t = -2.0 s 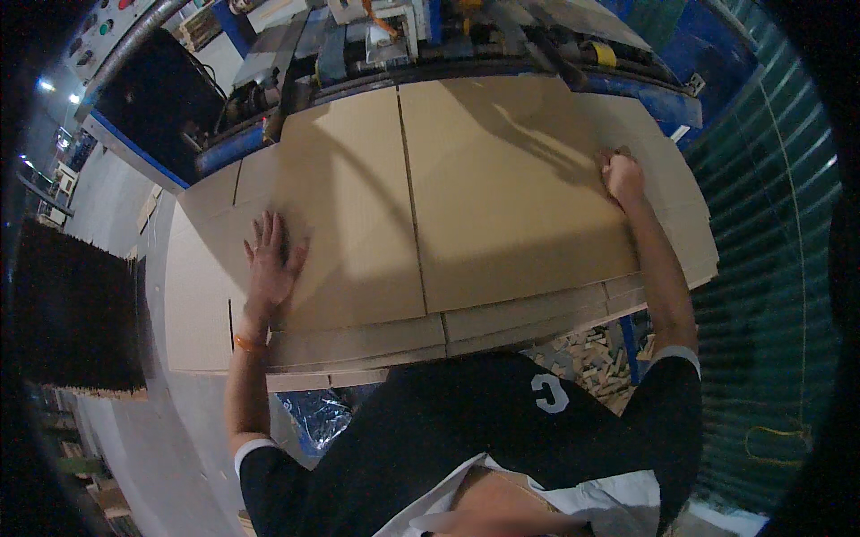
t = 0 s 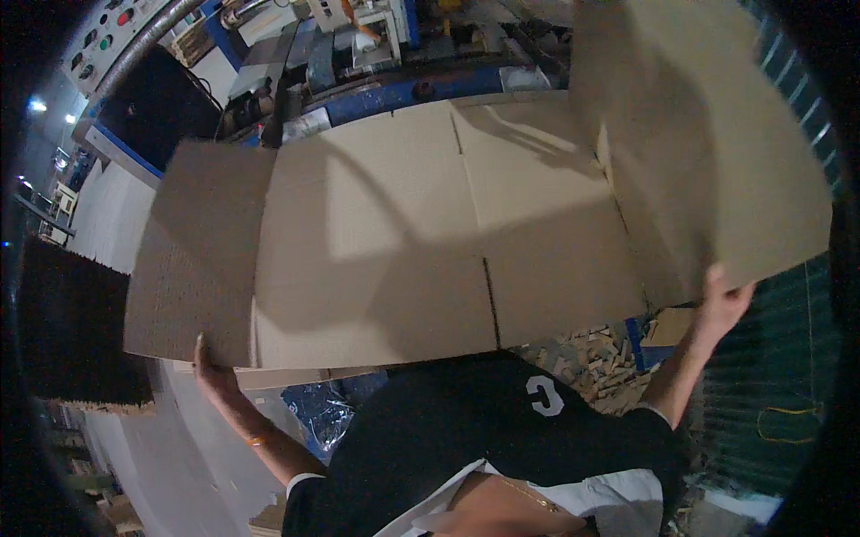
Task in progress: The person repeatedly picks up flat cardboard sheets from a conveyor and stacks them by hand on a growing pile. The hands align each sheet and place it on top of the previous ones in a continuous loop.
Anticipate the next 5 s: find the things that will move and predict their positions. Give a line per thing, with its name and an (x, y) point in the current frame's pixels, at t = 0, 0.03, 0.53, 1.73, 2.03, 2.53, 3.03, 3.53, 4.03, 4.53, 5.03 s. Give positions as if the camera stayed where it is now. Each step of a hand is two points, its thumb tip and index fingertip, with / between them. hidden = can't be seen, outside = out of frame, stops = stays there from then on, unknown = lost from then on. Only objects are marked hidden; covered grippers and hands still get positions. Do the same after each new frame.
slotted cardboard sheet: (464, 228) (463, 227) (446, 207) hidden hidden hidden hidden hidden hidden hidden hidden
slotted cardboard sheet: hidden hidden (654, 198) (493, 202) (469, 194) (416, 207) (463, 233) (452, 195) (442, 188) (440, 180) (432, 125)
left hand: (207, 349)/(205, 334) (217, 349)/(212, 335) (319, 320)/(332, 285) (186, 327)/(171, 336) (152, 372)/(151, 363) (139, 348)/(142, 334) (301, 344)/(300, 317) (315, 327)/(326, 288) (292, 238)/(267, 211) (327, 267)/(299, 217) (314, 226)/(311, 191)
right hand: (714, 255)/(722, 241) (681, 275)/(687, 260) (539, 299)/(523, 274) (659, 227)/(680, 222) (694, 213)/(716, 214) (694, 206)/(711, 202) (574, 324)/(559, 312) (562, 248)/(555, 221) (593, 133)/(595, 137) (585, 168)/(591, 145) (549, 207)/(547, 156)

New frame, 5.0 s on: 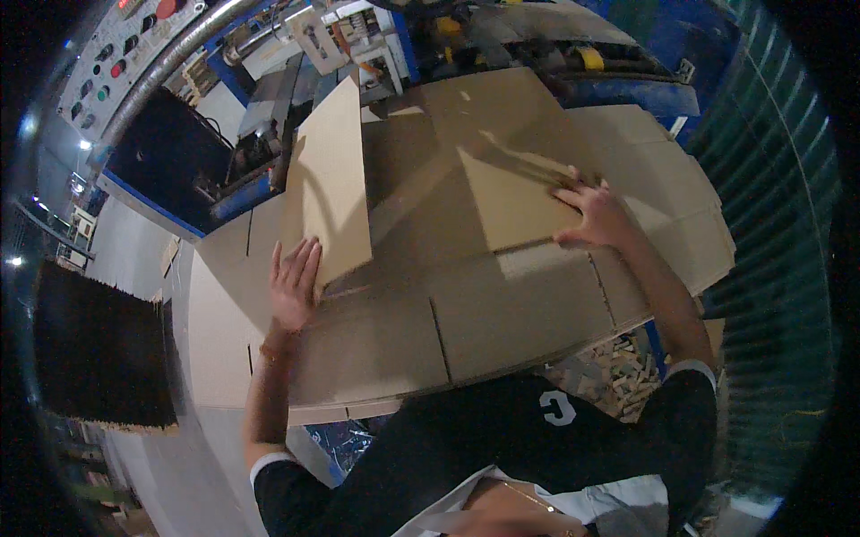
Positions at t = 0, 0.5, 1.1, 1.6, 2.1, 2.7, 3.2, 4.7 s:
slotted cardboard sheet: (433, 172) (446, 95) hidden hidden hidden hidden hidden hidden
slotted cardboard sheet: (437, 295) (437, 295) (464, 243) (454, 290) (456, 256) (422, 144) (426, 78) hidden
slotted cardboard sheet: hidden hidden hidden (687, 228) (687, 228) (687, 228) (481, 246) (451, 241)
left hand: (324, 275)/(318, 242) (287, 235)/(260, 208) (197, 400)/(195, 396) (238, 397)/(232, 383) (326, 367)/(337, 339) (326, 226)/(320, 190) (209, 361)/(195, 379) (332, 363)/(347, 328)
right hand: (560, 242)/(556, 188) (577, 191)/(588, 163) (703, 253)/(717, 251) (654, 329)/(668, 302) (547, 357)/(535, 320) (503, 196)/(502, 163) (672, 266)/(698, 255) (567, 318)/(553, 292)

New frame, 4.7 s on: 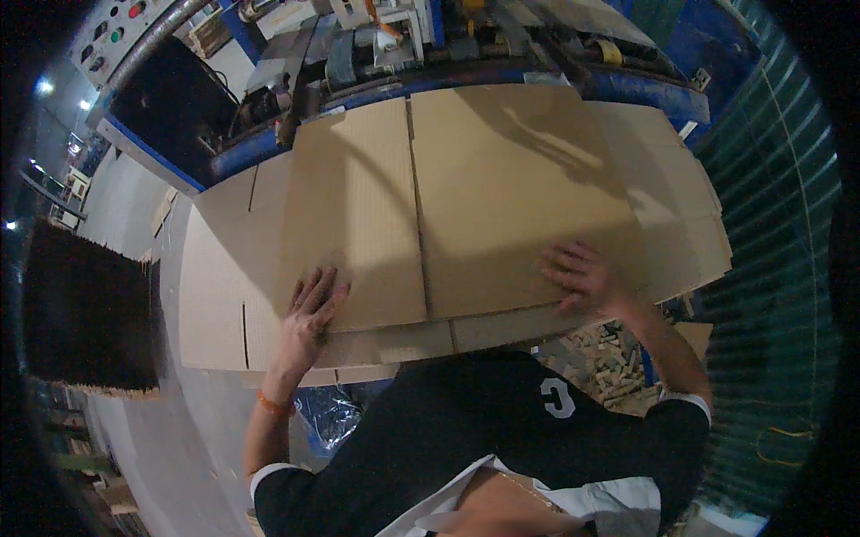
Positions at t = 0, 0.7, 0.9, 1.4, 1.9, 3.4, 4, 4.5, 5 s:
slotted cardboard sheet: (454, 208) (457, 200) (455, 197) (456, 173) (443, 111) hidden hidden hidden hidden
slotted cardboard sheet: (450, 336) (450, 336) (450, 336) (450, 336) (450, 336) (465, 232) (452, 194) (432, 103) (420, 31)
slotted cardboard sheet: hidden hidden hidden hidden hidden (677, 200) (677, 200) (677, 200) (478, 202)
left hand: (325, 322)/(343, 286) (301, 245)/(279, 216) (303, 239)/(277, 210) (344, 287)/(312, 227) (344, 176)/(326, 135) (221, 332)/(220, 318) (334, 310)/(351, 271) (331, 159)/(331, 126) (227, 317)/(193, 320)
right hand: (562, 294)/(551, 267) (611, 147)/(618, 153) (608, 147)/(618, 141) (585, 258)/(585, 201) (548, 155)/(552, 133) (632, 302)/(630, 281) (543, 288)/(530, 254) (498, 152)/(499, 119) (620, 209)/(632, 187)

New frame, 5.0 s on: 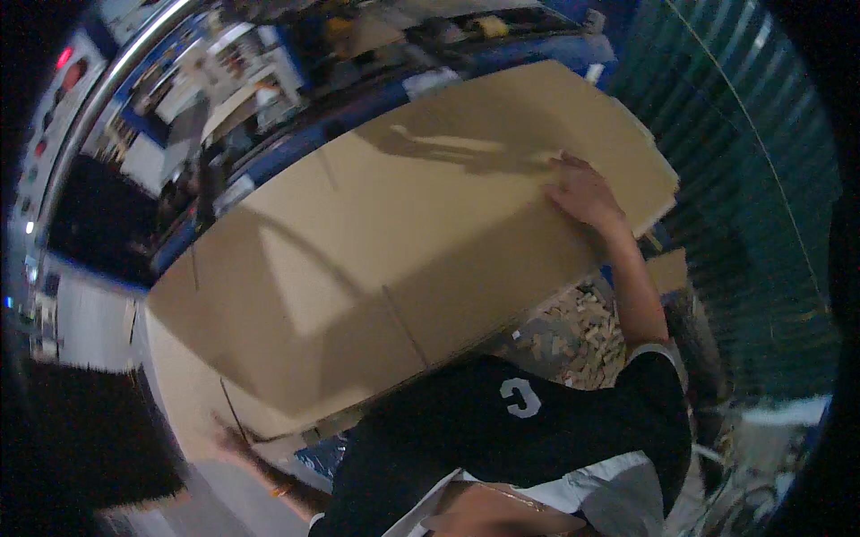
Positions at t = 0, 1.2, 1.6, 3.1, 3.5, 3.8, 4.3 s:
slotted cardboard sheet: (383, 242) (280, 100) (353, 335) (354, 229) (325, 150) (325, 141) hidden
slotted cardboard sheet: hidden (386, 265) (386, 265) (386, 265) (386, 265) (386, 265) (379, 240)
left hand: (212, 410)/(185, 421) (320, 396)/(256, 388) (188, 491)/(183, 452) (294, 360)/(290, 318) (258, 240)/(249, 207) (221, 316)/(181, 305) (185, 424)/(178, 439)
right hand: (543, 186)/(549, 158) outside (545, 351)/(561, 328) (510, 263)/(483, 210) (445, 170)/(437, 134) (522, 182)/(526, 141) (617, 204)/(634, 192)

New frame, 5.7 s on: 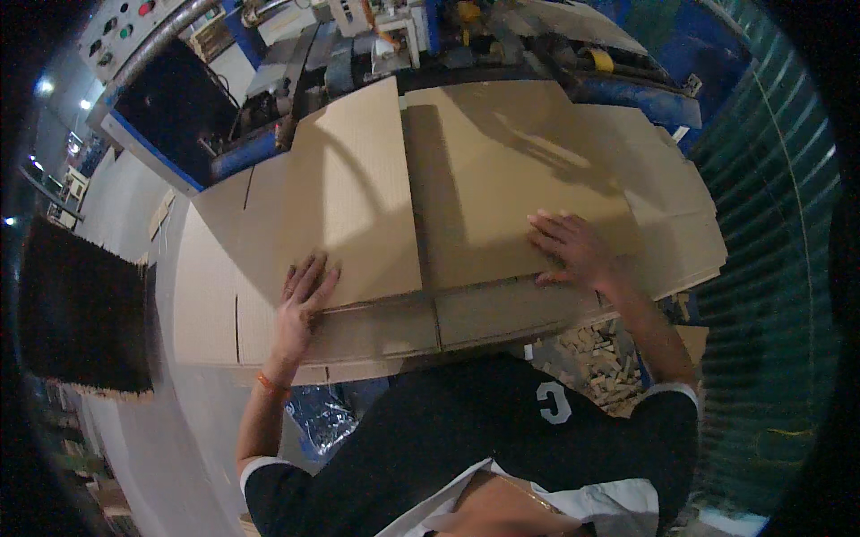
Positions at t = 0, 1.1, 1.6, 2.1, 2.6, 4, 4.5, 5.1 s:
slotted cardboard sheet: (443, 315) (466, 216) (458, 231) (454, 242) (451, 245) (440, 115) (455, 46) hidden
slotted cardboard sheet: hidden hidden hidden (685, 222) (685, 222) (685, 222) (504, 220) (430, 241)
left hand: (320, 301)/(336, 271) (218, 328)/(196, 334) (197, 348)/(195, 361) (229, 332)/(206, 342) (201, 330)/(202, 322) (338, 185)/(321, 145) (221, 308)/(195, 310) (185, 320)/(167, 338)
right hand: (539, 282)/(530, 233) (675, 243)/(689, 238) (749, 220)/(768, 204) (564, 346)/(543, 329) (543, 330)/(535, 293) (500, 152)/(502, 139) (662, 251)/(688, 244) (669, 243)/(694, 237)

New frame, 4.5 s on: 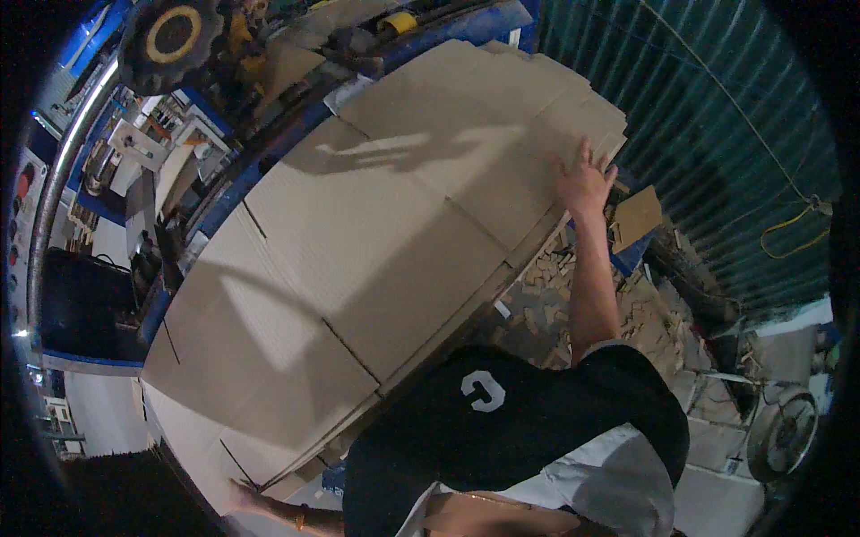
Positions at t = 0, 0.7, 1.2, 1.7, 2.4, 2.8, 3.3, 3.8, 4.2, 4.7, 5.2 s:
slotted cardboard sheet: (352, 248) (310, 305) (298, 311) (321, 298) (313, 253) (326, 245) (304, 244) (273, 193) (233, 133) hidden hidden
slotted cardboard sheet: hidden hidden (374, 371) (374, 371) (374, 371) (374, 371) (374, 371) (374, 371) (374, 371) (353, 237) (314, 268)
left hand: (217, 448)/(203, 461) (198, 475)/(199, 496) (217, 502)/(214, 502) (267, 445)/(247, 428) (275, 404)/(251, 371) (231, 361)/(207, 347) (282, 376)/(231, 344) (236, 313)/(201, 288) (207, 336)/(170, 328) (233, 473)/(228, 483) (191, 533)/(181, 521)
right hand: (546, 160)/(568, 136) (550, 146)/(572, 125) (591, 84)/(590, 70) (499, 305)/(470, 306) (438, 172)/(429, 151) (449, 98)/(453, 108) (459, 196)/(438, 160) (394, 191)/(373, 155) (406, 77)/(412, 62) (574, 105)/(601, 93) (547, 149)/(581, 139)

